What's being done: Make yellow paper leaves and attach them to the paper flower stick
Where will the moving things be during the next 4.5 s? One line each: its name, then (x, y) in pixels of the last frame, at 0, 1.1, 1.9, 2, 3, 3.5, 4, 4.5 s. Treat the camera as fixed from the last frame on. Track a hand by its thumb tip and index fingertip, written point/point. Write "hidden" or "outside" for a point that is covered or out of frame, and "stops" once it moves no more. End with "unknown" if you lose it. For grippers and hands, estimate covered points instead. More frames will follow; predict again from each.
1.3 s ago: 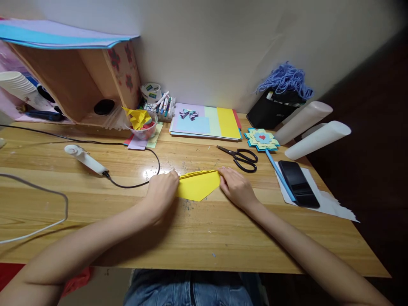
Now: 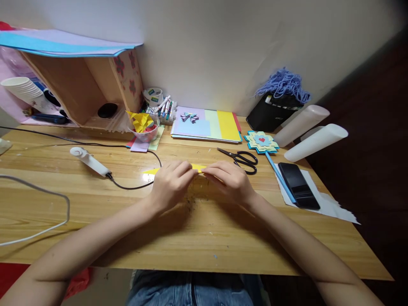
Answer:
left hand: (193, 175)/(195, 175) (191, 180)/(186, 182) (183, 182)/(174, 183) (181, 182)/(171, 183) (165, 184)/(159, 183) (161, 186)/(159, 183) (181, 176)/(178, 172) (195, 177)/(193, 181)
right hand: (209, 177)/(202, 173) (203, 178)/(208, 176) (213, 176)/(220, 172) (215, 175)/(223, 172) (224, 174)/(225, 171) (203, 181)/(197, 180) (200, 179)/(198, 180) (204, 175)/(202, 177)

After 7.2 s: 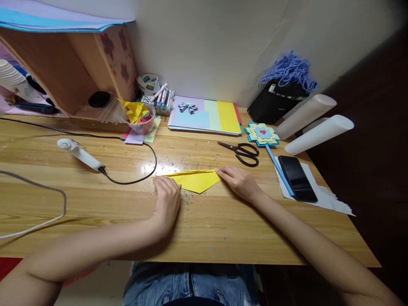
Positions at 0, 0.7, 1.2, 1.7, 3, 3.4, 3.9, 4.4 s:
yellow pleated paper sheet: (196, 181) (197, 179) (191, 179) (184, 175) (195, 164) stops
left hand: (176, 187)/(167, 180) (177, 185)/(159, 178) (178, 178)/(172, 180) (228, 162)/(218, 158) (194, 171)/(192, 174) (191, 170)/(187, 173) (190, 170)/(187, 170) (190, 172)/(183, 171)
right hand: (224, 176)/(216, 172) (236, 171)/(232, 165) (199, 171)/(195, 172) (202, 168)/(198, 168) (200, 169)/(201, 173) (198, 171)/(200, 172) (199, 169)/(201, 169) (205, 168)/(211, 165)

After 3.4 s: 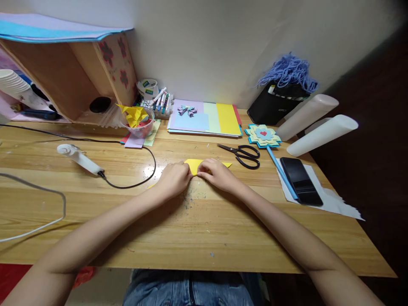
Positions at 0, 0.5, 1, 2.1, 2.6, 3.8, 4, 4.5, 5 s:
left hand: (190, 173)/(187, 176) (189, 173)/(186, 173) (189, 175)/(183, 174) (190, 175)/(180, 176) (190, 175)/(181, 176) (191, 173)/(179, 175) (189, 176)/(178, 176) (174, 178)/(172, 180) (161, 182)/(158, 183)
right hand: (198, 174)/(200, 175) (198, 172)/(201, 173) (205, 171)/(211, 168) (223, 171)/(224, 167) (221, 171)/(224, 167) (200, 180)/(192, 178) stops

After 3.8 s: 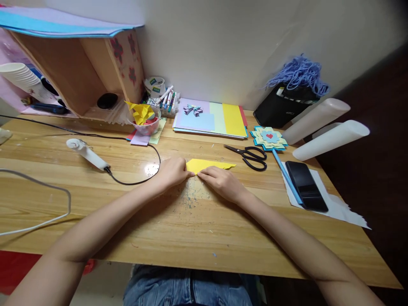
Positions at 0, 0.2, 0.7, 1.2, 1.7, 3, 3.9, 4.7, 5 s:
yellow pleated paper sheet: (198, 166) (197, 166) (195, 167) (193, 168) (193, 168) (199, 178) (200, 182) (200, 176) (201, 176)
left hand: (196, 172)/(183, 174) (193, 175)/(183, 175) (178, 177)/(177, 178) (166, 180)/(162, 181) (156, 184)/(153, 185) (202, 172)/(199, 175) (197, 174)/(197, 176) (188, 172)/(188, 174) (190, 176)/(188, 174)
right hand: (205, 180)/(196, 177) (205, 179)/(198, 176) (204, 180)/(198, 177) (204, 180)/(198, 177) (204, 180)/(198, 177) (208, 173)/(207, 174) (207, 173)/(205, 176) (210, 173)/(203, 173) (215, 176)/(210, 175)

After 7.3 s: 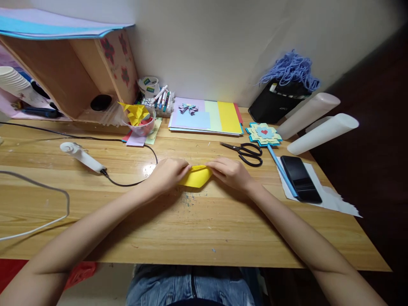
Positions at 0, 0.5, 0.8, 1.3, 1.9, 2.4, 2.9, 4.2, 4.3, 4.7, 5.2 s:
yellow pleated paper sheet: (197, 176) (194, 179) (199, 170) (198, 167) (197, 167) (197, 167) (193, 167) (197, 167) (198, 167) (202, 167) (206, 170)
left hand: (190, 167)/(187, 172) (193, 174)/(191, 176) (192, 173)/(194, 171) (188, 172)/(186, 174) (184, 172)/(175, 174) (179, 174)/(172, 173) (179, 173)/(171, 172) (194, 182)/(189, 179) (192, 181)/(189, 178) (191, 174)/(195, 168) (195, 167)/(193, 168)
right hand: (212, 169)/(206, 167) (208, 174)/(201, 169) (210, 171)/(207, 170) (210, 171)/(207, 172) (213, 169)/(216, 169) (217, 167)/(216, 165) (201, 173)/(192, 169) (210, 175)/(203, 168) (214, 175)/(207, 167) (222, 173)/(217, 170) (220, 169)/(213, 162)

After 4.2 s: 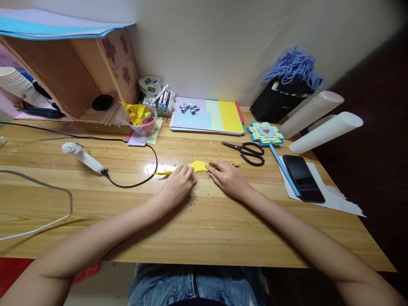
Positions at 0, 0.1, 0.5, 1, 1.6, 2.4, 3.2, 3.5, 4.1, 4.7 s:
yellow pleated paper sheet: (198, 167) (200, 166) (203, 166) (208, 170) (201, 178) stops
left hand: (196, 181)/(190, 179) (194, 180)/(190, 177) (192, 174)/(197, 168) (197, 167)/(194, 168) (195, 174)/(196, 178) (181, 184)/(185, 179) (181, 180)/(175, 184) (196, 172)/(187, 172) (194, 179)/(193, 181) (197, 182)/(195, 181)
right hand: (212, 174)/(205, 167) (215, 174)/(208, 167) (224, 172)/(219, 169) (222, 169)/(214, 161) (209, 174)/(202, 175) (218, 177)/(209, 176) (236, 177)/(228, 175) (236, 177)/(227, 175) (208, 178)/(208, 175) (207, 179)/(209, 180)

